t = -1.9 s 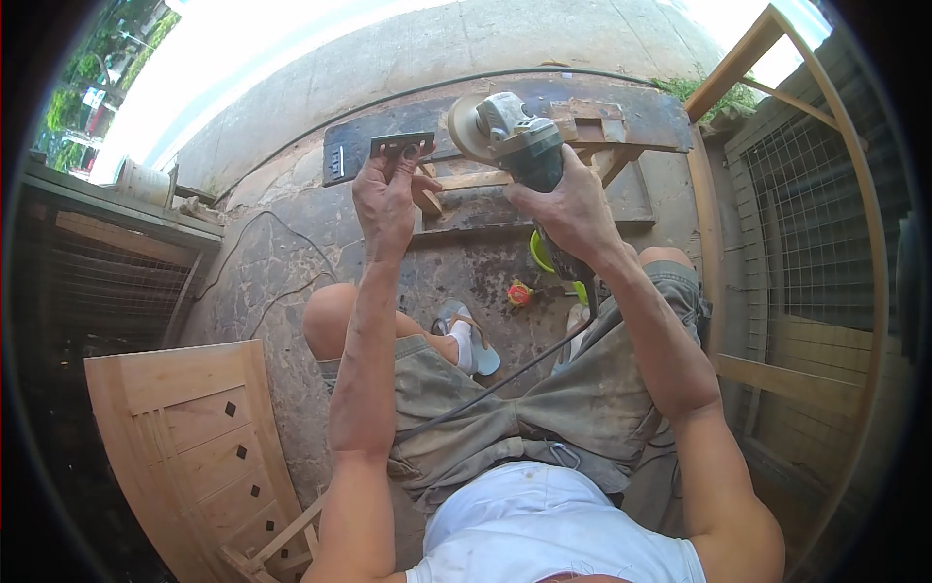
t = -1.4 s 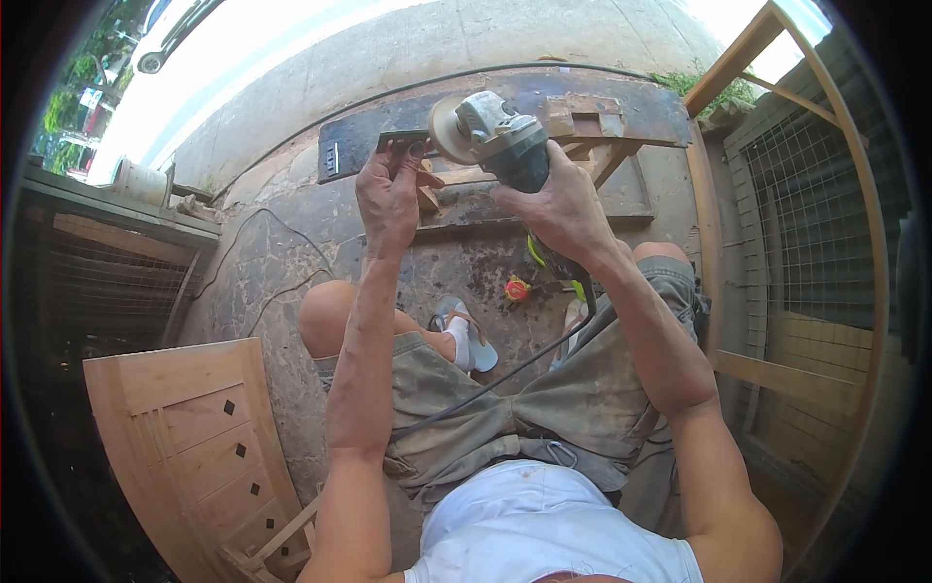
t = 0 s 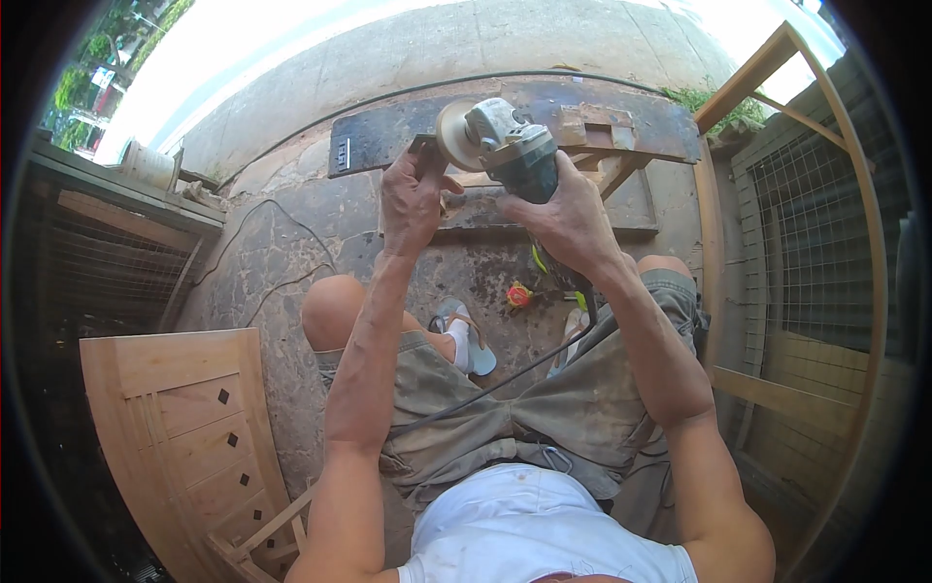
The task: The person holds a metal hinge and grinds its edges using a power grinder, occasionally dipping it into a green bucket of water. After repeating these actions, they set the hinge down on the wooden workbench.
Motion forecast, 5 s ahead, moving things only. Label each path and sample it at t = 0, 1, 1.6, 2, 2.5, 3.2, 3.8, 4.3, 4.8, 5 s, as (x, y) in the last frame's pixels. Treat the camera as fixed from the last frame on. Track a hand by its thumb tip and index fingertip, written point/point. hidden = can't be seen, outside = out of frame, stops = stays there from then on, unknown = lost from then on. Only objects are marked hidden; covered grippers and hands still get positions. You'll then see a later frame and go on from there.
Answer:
rectangular metal hinge plate: (424, 147) (420, 148) (495, 174) hidden hidden (395, 136) (398, 123) (427, 120) stops
dark green angle grinder: (527, 165) (586, 155) (685, 182) (698, 172) (668, 154) (601, 140) (557, 144) (540, 148) stops
left hand: (444, 147)/(453, 144) (425, 149)/(430, 131) (501, 182)/(508, 183) (559, 253)/(557, 256) (566, 254)/(564, 257) (394, 140)/(401, 134) (409, 128)/(415, 119) (440, 124)/(441, 117) stops
right hand: (509, 202)/(535, 171) (562, 178)/(578, 166) (669, 165)/(669, 169) (687, 160)/(682, 173) (659, 141)/(659, 154) (575, 143)/(581, 131) (528, 163)/(549, 146) (519, 177)/(549, 159) (513, 178)/(542, 156) (512, 178)/(541, 157)

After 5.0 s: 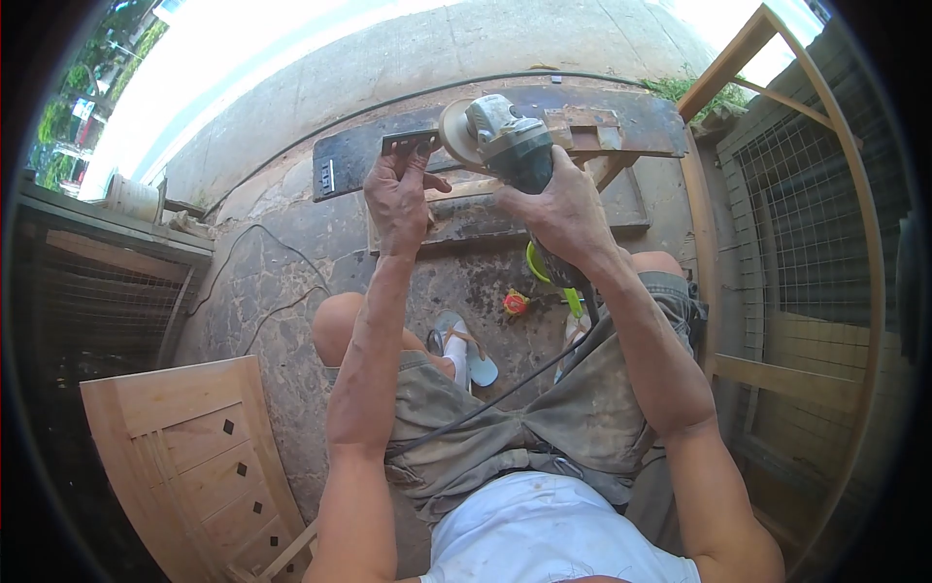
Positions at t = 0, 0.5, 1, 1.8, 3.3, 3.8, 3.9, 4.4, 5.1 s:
left hand: (426, 143)/(425, 138) (431, 145)/(433, 140) (435, 145)/(439, 138) (426, 143)/(425, 136) (435, 144)/(434, 141) (427, 144)/(430, 137) (422, 142)/(424, 135) (431, 144)/(431, 136) (442, 144)/(444, 139)

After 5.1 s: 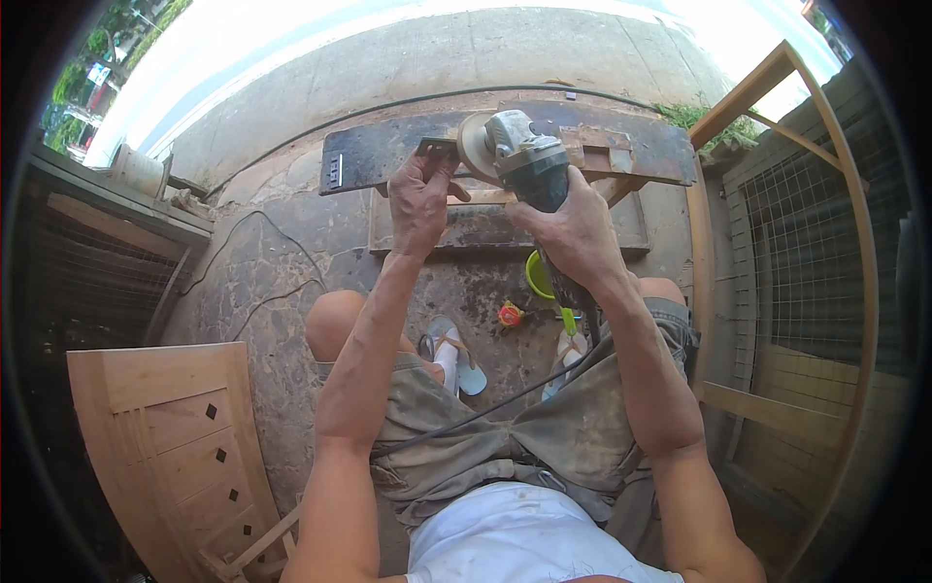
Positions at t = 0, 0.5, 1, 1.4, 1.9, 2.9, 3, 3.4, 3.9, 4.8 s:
left hand: (458, 152)/(461, 146) (456, 154)/(467, 149) (455, 152)/(467, 147) (462, 156)/(471, 145) (457, 155)/(468, 149) (438, 148)/(441, 142) (441, 148)/(444, 141) (453, 153)/(453, 146) (455, 154)/(457, 148) (458, 155)/(460, 147)
right hand: (518, 209)/(547, 186) (513, 212)/(540, 188) (516, 213)/(540, 190) (515, 214)/(539, 189) (518, 212)/(545, 188) (536, 204)/(563, 184) (531, 206)/(559, 186) (520, 208)/(547, 187) stops

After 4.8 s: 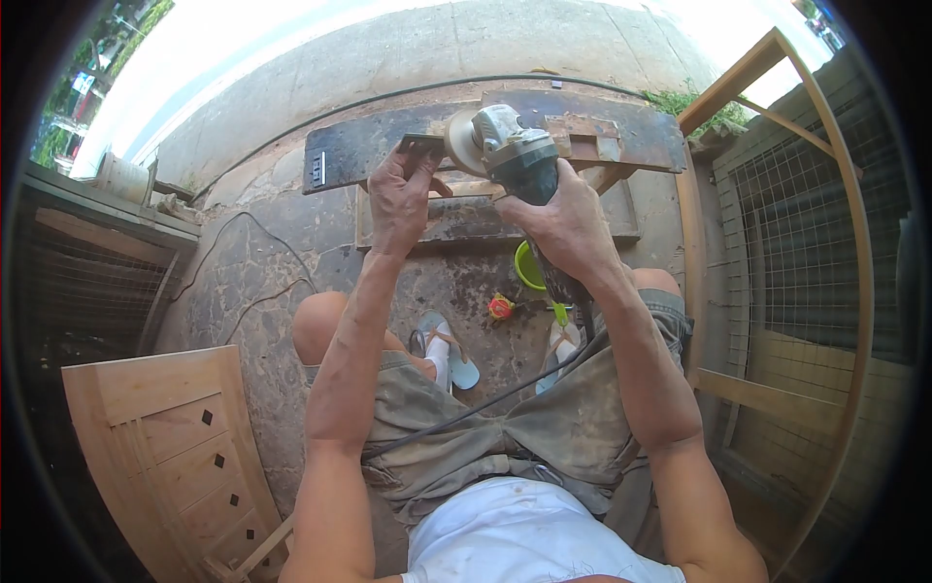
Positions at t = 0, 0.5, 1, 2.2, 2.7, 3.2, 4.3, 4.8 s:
rectangular metal hinge plate: (421, 146) (388, 144) (395, 144) (471, 184) hidden hidden (413, 142) (454, 156)
dark green angle grinder: (527, 171) (589, 159) (605, 164) (640, 183) (668, 185) (658, 164) (578, 161) (527, 162)
left hand: (439, 149)/(442, 141) (391, 150)/(396, 128) (395, 150)/(405, 136) (476, 191)/(470, 188) (553, 259)/(548, 255) (551, 267)/(547, 263) (405, 140)/(415, 143) (435, 154)/(447, 147)
right hand: (507, 204)/(536, 182) (559, 162)/(568, 151) (577, 165)/(585, 154) (616, 172)/(620, 168) (653, 174)/(654, 165) (641, 162)/(644, 167) (554, 172)/(576, 159) (506, 186)/(542, 166)

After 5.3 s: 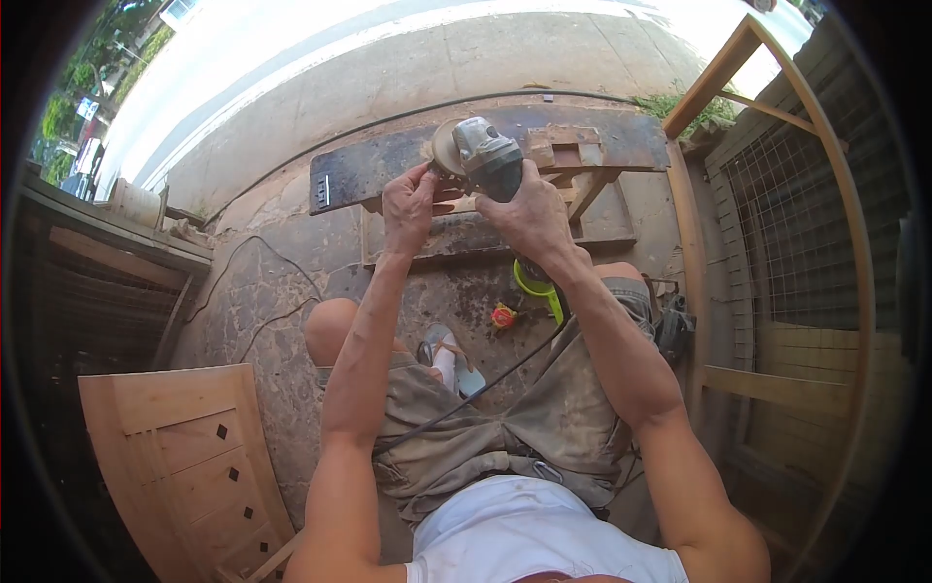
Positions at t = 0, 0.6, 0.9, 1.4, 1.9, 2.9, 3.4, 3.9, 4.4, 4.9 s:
rectangular metal hinge plate: (444, 173) (431, 164) (426, 161) (396, 152) (448, 170) (408, 153) (456, 220) (452, 206) (448, 192) (443, 176)
dark green angle grinder: (498, 173) (499, 174) (501, 174) (513, 172) (505, 172) (507, 174) (589, 164) (671, 181) (648, 164) (597, 160)
left hand: (432, 168)/(443, 161) (414, 164)/(423, 153) (406, 161)/(410, 152) (374, 157)/(381, 148) (432, 165)/(439, 154) (386, 156)/(395, 147) (455, 211)/(452, 201) (548, 266)/(545, 269) (545, 276)/(542, 279) (441, 178)/(444, 175)
right hand: (483, 201)/(516, 177) (486, 202)/(517, 182) (488, 201)/(519, 181) (496, 198)/(530, 179) (489, 196)/(518, 178) (495, 202)/(527, 182) (563, 159)/(574, 155) (664, 166)/(659, 180) (639, 153)/(637, 168) (577, 155)/(582, 149)

